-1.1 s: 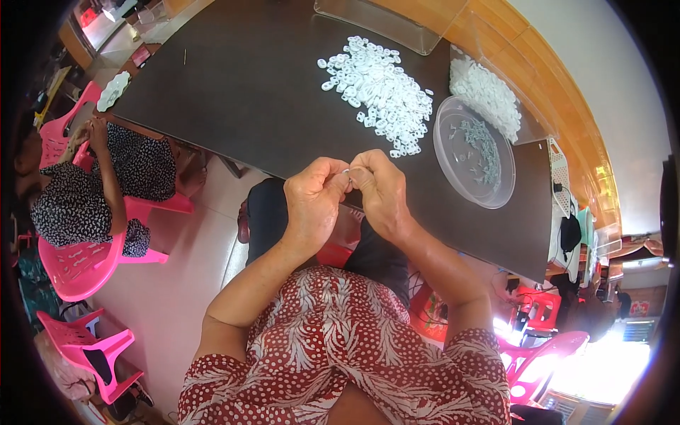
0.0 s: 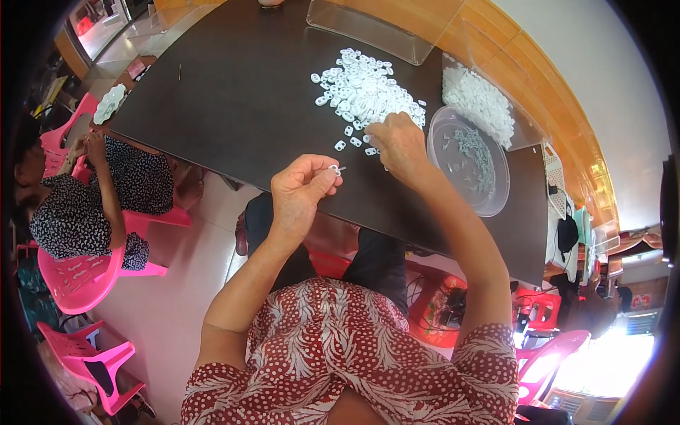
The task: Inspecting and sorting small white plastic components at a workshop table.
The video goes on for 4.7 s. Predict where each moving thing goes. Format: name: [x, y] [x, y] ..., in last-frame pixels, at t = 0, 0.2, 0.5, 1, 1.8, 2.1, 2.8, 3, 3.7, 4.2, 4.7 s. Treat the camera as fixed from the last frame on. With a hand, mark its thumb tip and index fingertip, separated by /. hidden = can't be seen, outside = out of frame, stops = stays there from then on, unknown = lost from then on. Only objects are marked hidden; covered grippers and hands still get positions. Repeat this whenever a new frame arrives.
white plastic piece with grey pin: [335, 170] [334, 168] [337, 169] [348, 184] [338, 182] [339, 183] [342, 186] [342, 187] [340, 194] [338, 200] [340, 210]
white oval two-hole plastic piece: [367, 138] [365, 139] [364, 148] [357, 167] [342, 176] [341, 177] [341, 179] [341, 180] [338, 189] [338, 194] [339, 205]
left hand: [333, 168]/[337, 163] [334, 168]/[336, 161] [335, 168]/[339, 157] [346, 185]/[347, 167] [339, 184]/[337, 163] [339, 183]/[340, 163] [333, 185]/[337, 169] [333, 186]/[338, 170] [328, 195]/[333, 179] [325, 197]/[329, 179] [323, 211]/[330, 194]
right hand: [377, 138]/[373, 131] [372, 138]/[372, 135] [368, 154]/[369, 145] [366, 167]/[361, 160] [350, 178]/[346, 173] [352, 180]/[347, 175] [344, 196]/[345, 172] [344, 196]/[345, 173] [341, 201]/[344, 180] [336, 210]/[343, 186] [332, 220]/[344, 195]

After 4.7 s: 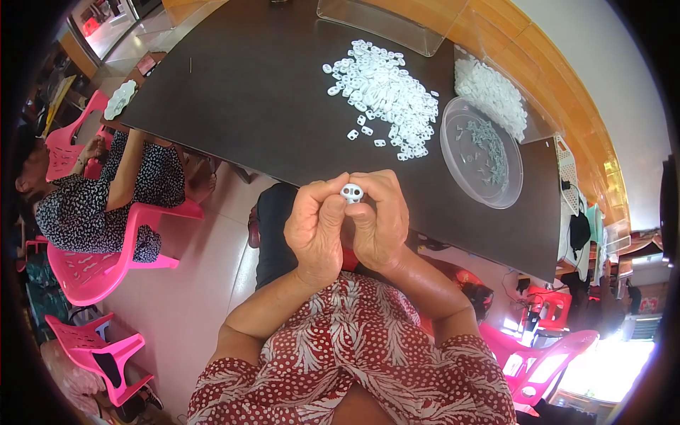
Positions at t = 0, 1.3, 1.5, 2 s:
white plastic piece with grey pin: [352, 197] [430, 157] [490, 111] [520, 66]
white oval two-hole plastic piece: [352, 191] [430, 155] [490, 109] [520, 65]
left hand: [335, 198]/[342, 181] [359, 162]/[366, 152] [352, 140]/[355, 131] [347, 138]/[342, 133]
right hand: [343, 206]/[356, 181] [431, 167]/[435, 162] [499, 117]/[499, 114] [520, 62]/[522, 61]

